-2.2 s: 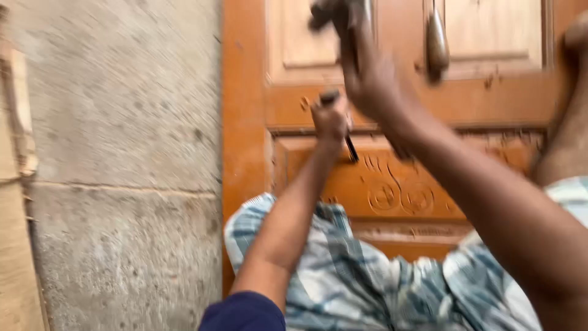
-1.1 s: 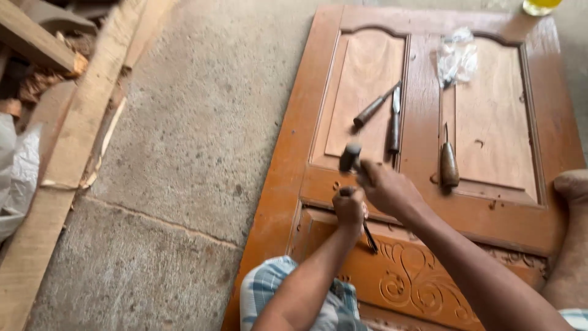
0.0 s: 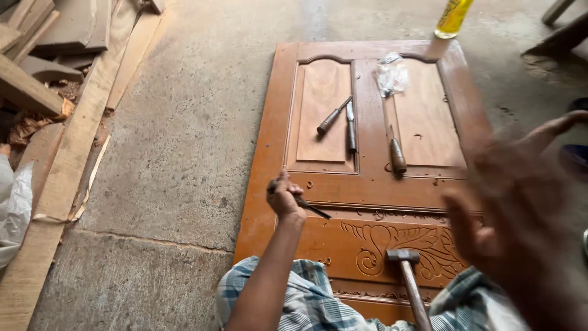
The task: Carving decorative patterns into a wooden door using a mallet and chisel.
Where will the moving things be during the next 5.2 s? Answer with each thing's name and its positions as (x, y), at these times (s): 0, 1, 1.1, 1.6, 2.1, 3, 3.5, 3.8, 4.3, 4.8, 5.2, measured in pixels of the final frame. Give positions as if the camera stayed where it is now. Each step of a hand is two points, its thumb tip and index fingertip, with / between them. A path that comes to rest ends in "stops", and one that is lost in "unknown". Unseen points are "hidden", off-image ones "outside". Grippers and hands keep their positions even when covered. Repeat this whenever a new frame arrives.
metal-headed hammer with wooden handle: (409, 280) (409, 280) (409, 280) (409, 280) (409, 280) (401, 264) (396, 258) (393, 263) (395, 243) stops
narrow carving chisel with wooden handle: (299, 201) (288, 208) (286, 215) (284, 228) (320, 200) (322, 202) (323, 198) (332, 206) (307, 188) (312, 187) (346, 197)
left hand: (283, 170)/(285, 180) (258, 196)/(274, 195) (256, 202)/(273, 202) (254, 209)/(267, 211) (299, 174)/(306, 178) (324, 175)/(327, 181) (333, 179)/(333, 182) (345, 189)/(345, 191) (320, 174)/(316, 170) (323, 173)/(320, 168) (348, 176)/(355, 177)
right hand: (439, 197)/(444, 181) (393, 263)/(391, 259) (365, 325)/(365, 325) (373, 314)/(367, 312) (366, 311)/(360, 309) (393, 258)/(395, 238) (389, 265)/(395, 260) (384, 274)/(394, 271) (348, 251)/(346, 231) (357, 252)/(347, 235) (359, 222)/(356, 224)

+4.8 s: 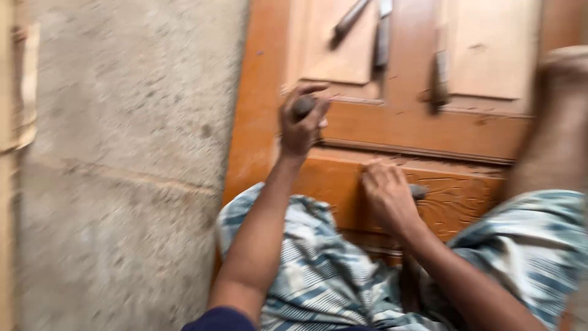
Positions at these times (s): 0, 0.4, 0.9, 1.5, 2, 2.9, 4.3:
metal-headed hammer with wooden handle: (415, 211) (415, 211) (415, 211) (407, 214) (409, 202) (396, 212) (395, 216)
narrow carving chisel with wooden handle: (310, 118) (359, 142) (302, 129) (318, 130) (323, 126) (308, 134) (312, 138)
left hand: (328, 98)/(325, 87) (368, 113)/(378, 110) (291, 92)/(291, 80) (316, 97)/(318, 98) (320, 91)/(321, 92) (317, 107)/(313, 115) (322, 112)/(317, 120)
right hand: (360, 195)/(351, 174) (370, 168)/(365, 167) (402, 187)/(403, 183) (396, 196)/(411, 196) (337, 220)/(331, 213) (380, 213)/(402, 211) (380, 218)/(400, 217)

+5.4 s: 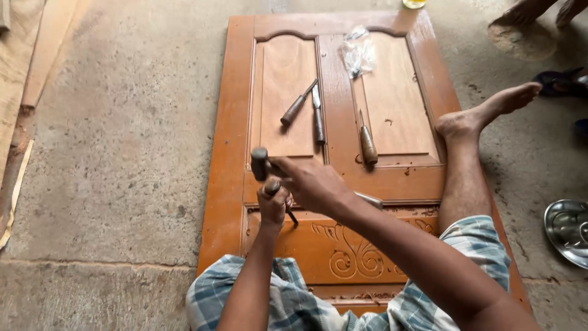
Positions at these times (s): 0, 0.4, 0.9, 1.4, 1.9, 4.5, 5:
metal-headed hammer with wooden handle: (289, 175) (268, 178) (268, 195) (259, 206) (250, 209) (263, 222) (258, 215)
narrow carving chisel with wooden handle: (283, 204) (276, 212) (276, 221) (260, 223) hidden hidden hidden
left hand: (287, 189)/(284, 188) (277, 191)/(275, 203) (275, 208)/(271, 206) (265, 203)/(262, 199) (260, 209)/(257, 209) (262, 221)/(267, 215) (266, 214)/(272, 209)
right hand: (283, 182)/(274, 159) (269, 193)/(259, 175) (262, 204)/(251, 184) (255, 211)/(237, 192) (245, 221)/(233, 204) (251, 229)/(235, 222) (253, 222)/(230, 206)

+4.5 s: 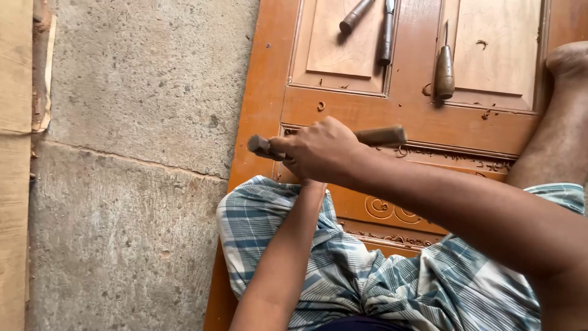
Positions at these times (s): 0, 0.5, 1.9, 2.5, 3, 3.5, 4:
metal-headed hammer with wooden handle: (303, 145) (299, 137) (326, 118) (345, 105) (355, 110) (431, 183) (420, 182)
narrow carving chisel with wooden handle: hidden hidden hidden (336, 135) (342, 139) (328, 129) (361, 151)
left hand: (298, 139)/(304, 133) (303, 131)/(310, 127) (314, 120)/(323, 111) (337, 117)/(338, 110) (345, 114)/(344, 110) (329, 93)/(325, 106) (361, 120)/(360, 129)
right hand: (288, 151)/(270, 139) (292, 144)/(266, 121) (313, 123)/(300, 102) (333, 117)/(321, 87) (347, 121)/(336, 87) (420, 178)/(422, 158) (382, 186)/(382, 175)

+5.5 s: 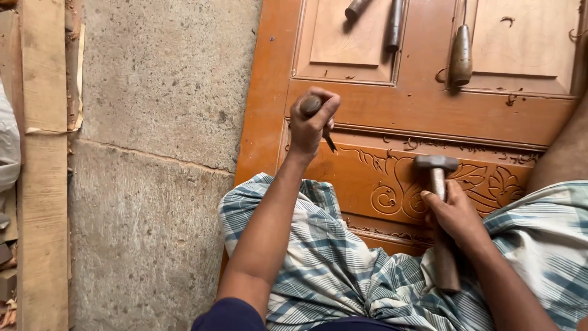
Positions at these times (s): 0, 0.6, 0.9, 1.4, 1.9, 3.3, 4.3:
metal-headed hammer with wooden handle: (440, 198) (434, 199) (432, 199) (437, 197) (452, 199) (450, 228) (498, 209)
narrow carving chisel with wooden handle: (321, 125) (342, 129) (344, 130) (370, 157) (386, 187) (386, 178) (389, 171)
left hand: (337, 99)/(333, 103) (366, 110)/(360, 115) (371, 119)/(364, 116) (398, 171)/(387, 148) (412, 204)/(415, 201) (413, 189)/(411, 185) (425, 174)/(422, 169)
right hand: (424, 195)/(431, 188) (417, 196)/(431, 195) (415, 195)/(432, 195) (420, 197)/(428, 194) (440, 197)/(444, 192) (432, 231)/(436, 231) (469, 206)/(467, 222)

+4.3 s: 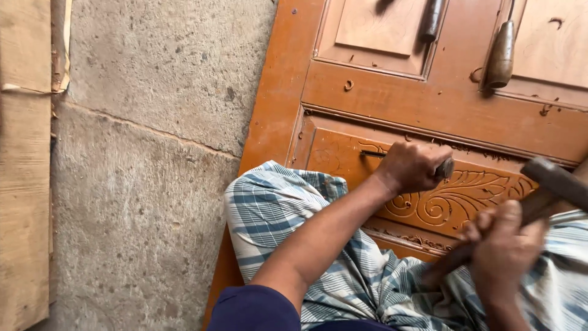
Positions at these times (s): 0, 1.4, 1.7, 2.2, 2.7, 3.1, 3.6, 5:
metal-headed hammer with wooden handle: (526, 210) (514, 180) (508, 174) (485, 177) (448, 211) (453, 199) (447, 208) (438, 209)
narrow carving chisel with wooden handle: (406, 161) (405, 156) (404, 153) (403, 150) (369, 136) (372, 177) (343, 112) (365, 134)
left hand: (445, 167)/(443, 162) (441, 139)/(438, 146) (441, 134)/(435, 145) (436, 133)/(433, 140) (401, 134)/(382, 126) (385, 150)/(386, 144) (366, 98)/(351, 88) (393, 116)/(384, 123)
right hand: (493, 204)/(488, 220) (483, 176)/(483, 185) (479, 171)/(481, 182) (468, 172)/(470, 179) (434, 200)/(433, 203) (399, 200)/(405, 182) (434, 191)/(457, 184) (422, 200)/(445, 199)

